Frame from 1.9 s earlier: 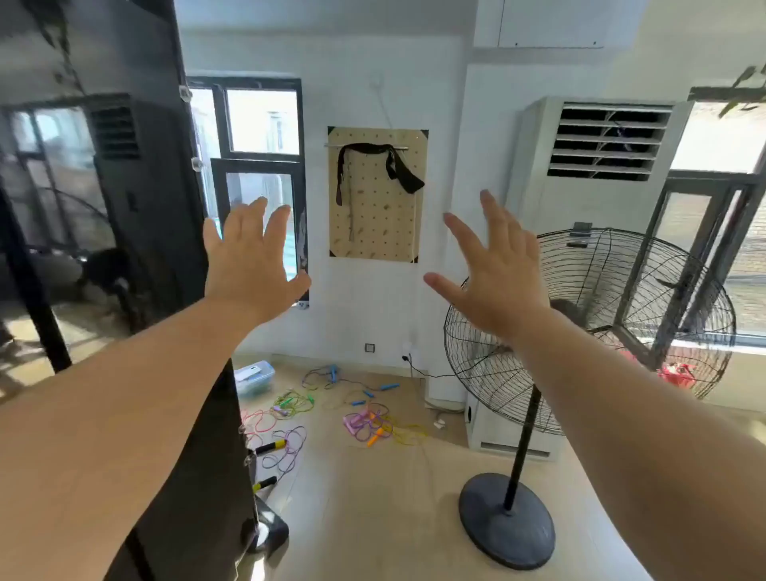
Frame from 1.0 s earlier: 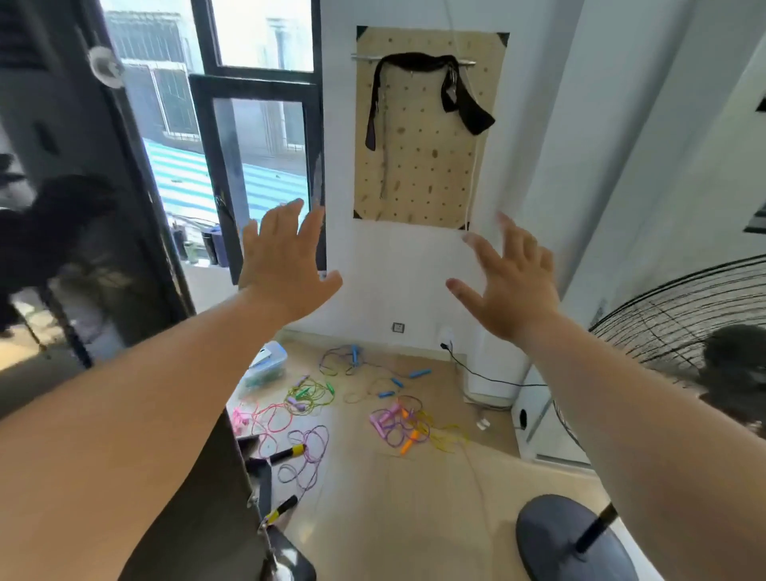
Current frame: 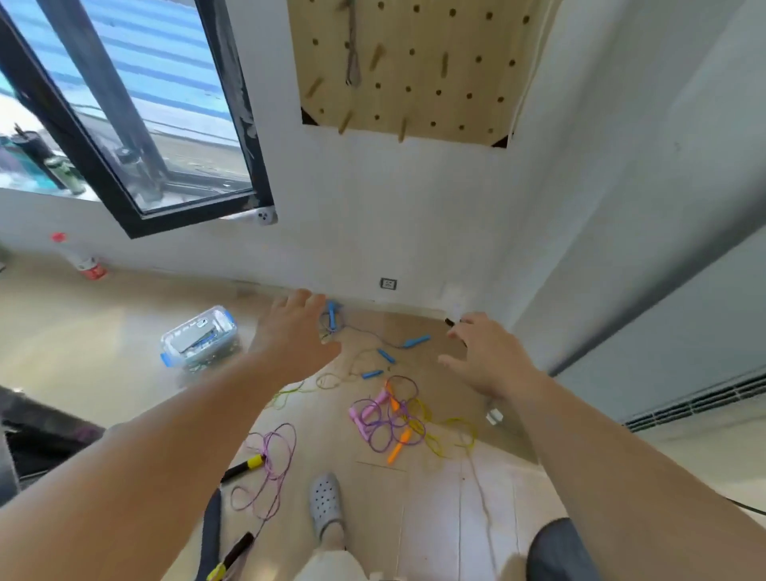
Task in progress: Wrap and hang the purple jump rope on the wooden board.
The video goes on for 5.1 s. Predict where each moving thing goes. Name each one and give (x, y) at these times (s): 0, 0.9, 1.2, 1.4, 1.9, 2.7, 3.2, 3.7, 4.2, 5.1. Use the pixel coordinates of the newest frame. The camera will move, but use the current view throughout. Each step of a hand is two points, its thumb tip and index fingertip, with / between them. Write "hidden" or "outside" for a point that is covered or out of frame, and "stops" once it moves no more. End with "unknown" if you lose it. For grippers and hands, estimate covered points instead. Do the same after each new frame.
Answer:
purple jump rope with pink handles: (377, 418) (377, 418) (377, 418) (377, 418) (369, 408) (321, 228) (311, 126) (343, 135) (352, 136) (345, 102)
left hand: (339, 344)/(323, 302) (366, 356)/(358, 346) (364, 386)/(357, 377) (363, 399)/(353, 400) (363, 409)/(357, 408) (299, 217)/(306, 219) (316, 104)/(326, 123) (354, 146)/(360, 125) (354, 148)/(348, 137) (357, 105)/(355, 88)
right hand: (439, 356)/(449, 334) (405, 372)/(411, 374) (381, 391)/(385, 392) (376, 398)/(375, 391) (373, 396)/(370, 393) (370, 213)/(370, 199) (323, 100)/(321, 89) (347, 134)/(363, 82) (366, 138)/(378, 135) (371, 134)/(381, 150)

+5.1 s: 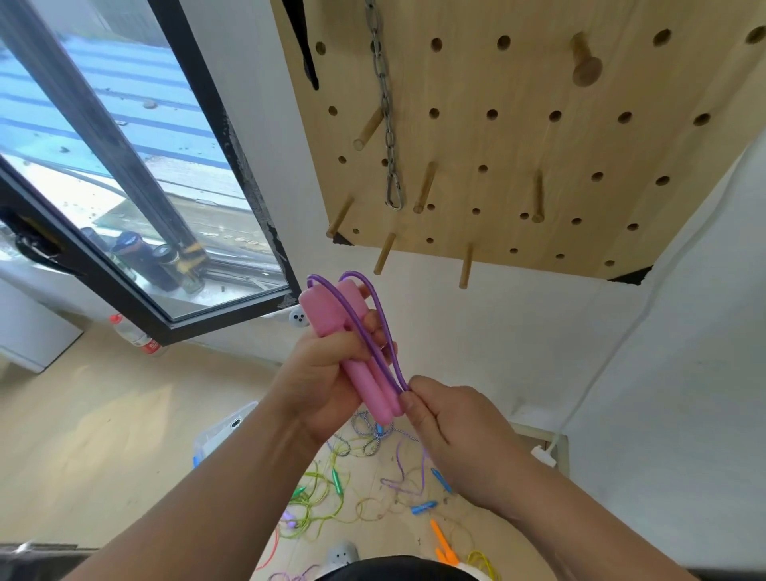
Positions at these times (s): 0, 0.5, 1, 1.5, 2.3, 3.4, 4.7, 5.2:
purple jump rope with pink handles: (357, 345) (394, 354) (386, 344) (376, 320) (392, 321) (375, 343) (384, 347) (383, 331)
left hand: (377, 359)/(381, 302) (399, 396)/(412, 343) (406, 380)/(413, 346) (432, 322)/(411, 308) (405, 309)/(424, 326) (414, 331)/(408, 314) (391, 373)/(394, 369) (415, 368)/(402, 359)
right hand: (403, 394)/(421, 427) (418, 375)/(441, 311) (410, 365)/(416, 388) (383, 364)/(397, 348) (388, 378)/(369, 356) (376, 403)/(394, 400) (421, 315)/(419, 357) (428, 297)/(416, 324)

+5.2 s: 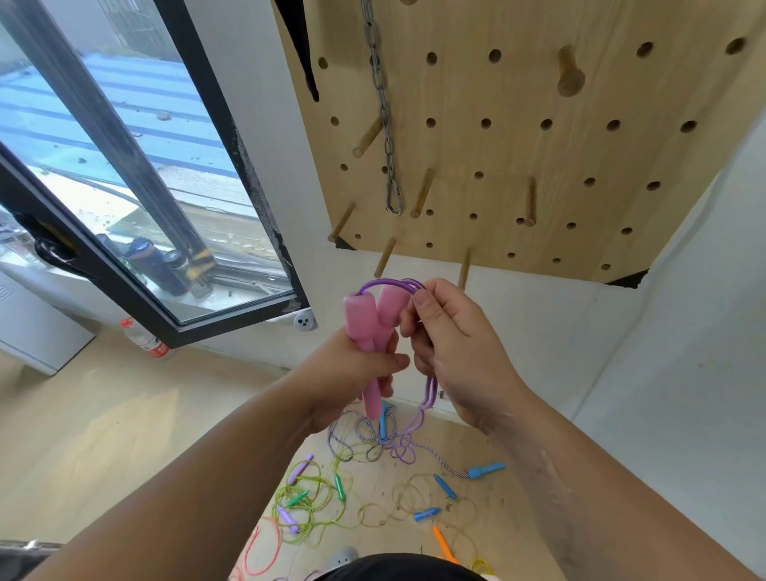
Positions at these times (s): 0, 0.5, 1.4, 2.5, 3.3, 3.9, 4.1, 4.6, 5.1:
purple jump rope with pink handles: (375, 326) (322, 296) (343, 327) (426, 406) (417, 406) (414, 480) (396, 463) (406, 398) (441, 491)
left hand: (408, 364)/(397, 356) (386, 290)/(364, 309) (364, 301)/(378, 306) (409, 416)/(412, 393) (401, 430)/(396, 415) (389, 512)/(397, 491) (376, 487)/(380, 467) (400, 435)/(395, 419) (413, 523)/(421, 499)
right hand: (419, 295)/(407, 321) (373, 352)/(346, 317) (391, 360)/(379, 352) (450, 408)/(446, 405) (463, 405)/(461, 389) (453, 424)/(457, 431) (438, 410)/(457, 414) (451, 416)/(461, 431) (466, 433)/(468, 441)

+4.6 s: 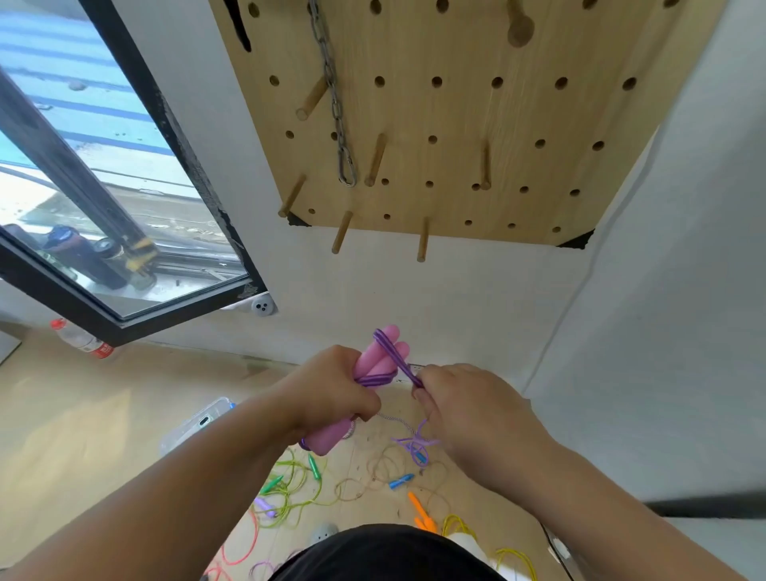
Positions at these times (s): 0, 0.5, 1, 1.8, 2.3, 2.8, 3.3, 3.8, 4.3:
purple jump rope with pink handles: (371, 371) (412, 459) (382, 385) (412, 423) (395, 405) (392, 350) (414, 354) (410, 362) (422, 363)
left hand: (368, 409)/(362, 394) (386, 494)/(392, 469) (358, 413)/(353, 402) (389, 470)/(391, 448) (376, 430)/(369, 416) (386, 390)/(381, 378) (407, 412)/(403, 395) (419, 408)/(421, 401) (444, 377)/(429, 364)
right hand: (417, 385)/(427, 398) (433, 400)/(435, 408) (395, 383)/(420, 387) (434, 402)/(435, 415) (397, 375)/(403, 374) (418, 376)/(403, 356) (450, 340)/(432, 306) (423, 320)/(429, 353) (447, 315)/(437, 361)

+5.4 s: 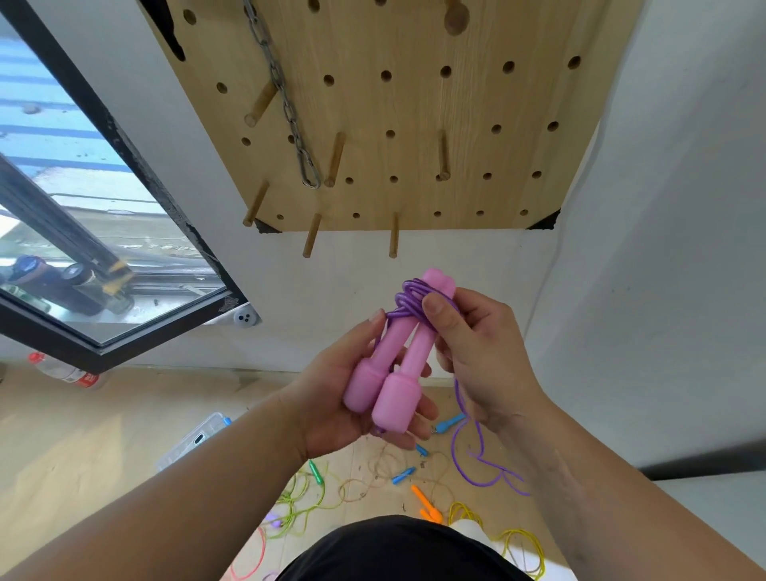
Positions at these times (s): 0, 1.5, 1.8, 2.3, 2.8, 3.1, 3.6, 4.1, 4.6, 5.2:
purple jump rope with pink handles: (405, 341) (410, 317) (415, 322) (416, 300) (377, 304) (380, 327) (374, 325) (389, 307) (393, 293) (399, 303)
left hand: (392, 313)/(426, 369) (400, 338)/(453, 344) (409, 334)/(424, 355) (431, 348)/(397, 303) (382, 344)/(397, 319) (374, 371)/(390, 345) (365, 341)/(428, 358) (383, 311)/(358, 288) (393, 336)/(387, 296) (371, 299)/(427, 324)
right hand: (421, 293)/(412, 304) (428, 290)/(415, 271) (433, 278)/(426, 294) (430, 271)/(435, 302) (413, 300)/(408, 261) (437, 318)/(424, 297) (403, 324)/(385, 285) (406, 308)/(408, 284) (428, 306)/(430, 298) (426, 312)/(415, 262)

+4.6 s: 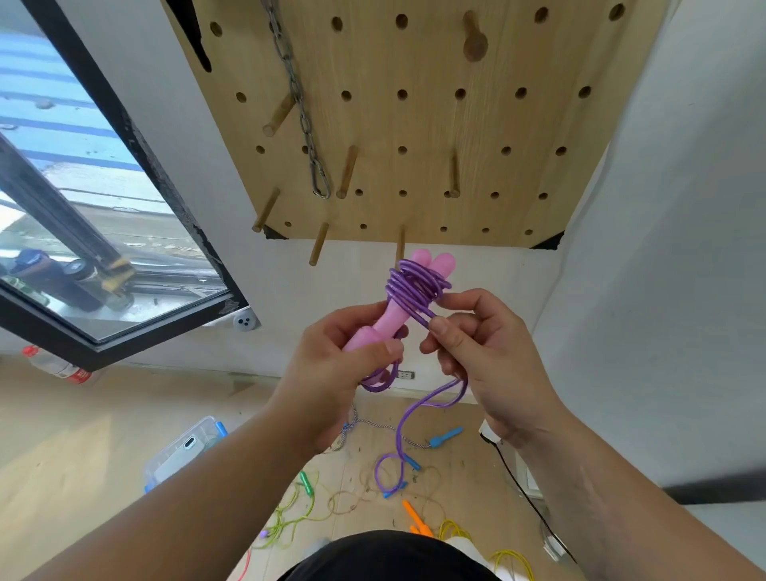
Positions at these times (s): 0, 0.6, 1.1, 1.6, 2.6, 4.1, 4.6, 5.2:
purple jump rope with pink handles: (401, 307) (407, 317) (408, 299) (411, 305) (410, 303) (422, 300) (397, 273) (403, 322)
left hand: (399, 349)/(394, 310) (380, 312)/(434, 339) (424, 351)/(392, 301) (399, 339)/(410, 323) (409, 353)/(377, 294) (437, 366)/(398, 287) (389, 312)/(402, 290) (379, 324)/(450, 344)
right hand: (434, 321)/(436, 313) (433, 328)/(424, 278) (422, 307)/(435, 266) (439, 309)/(447, 261) (401, 296)/(431, 271) (425, 297)/(437, 280) (453, 300)/(456, 307) (420, 338)/(407, 276)

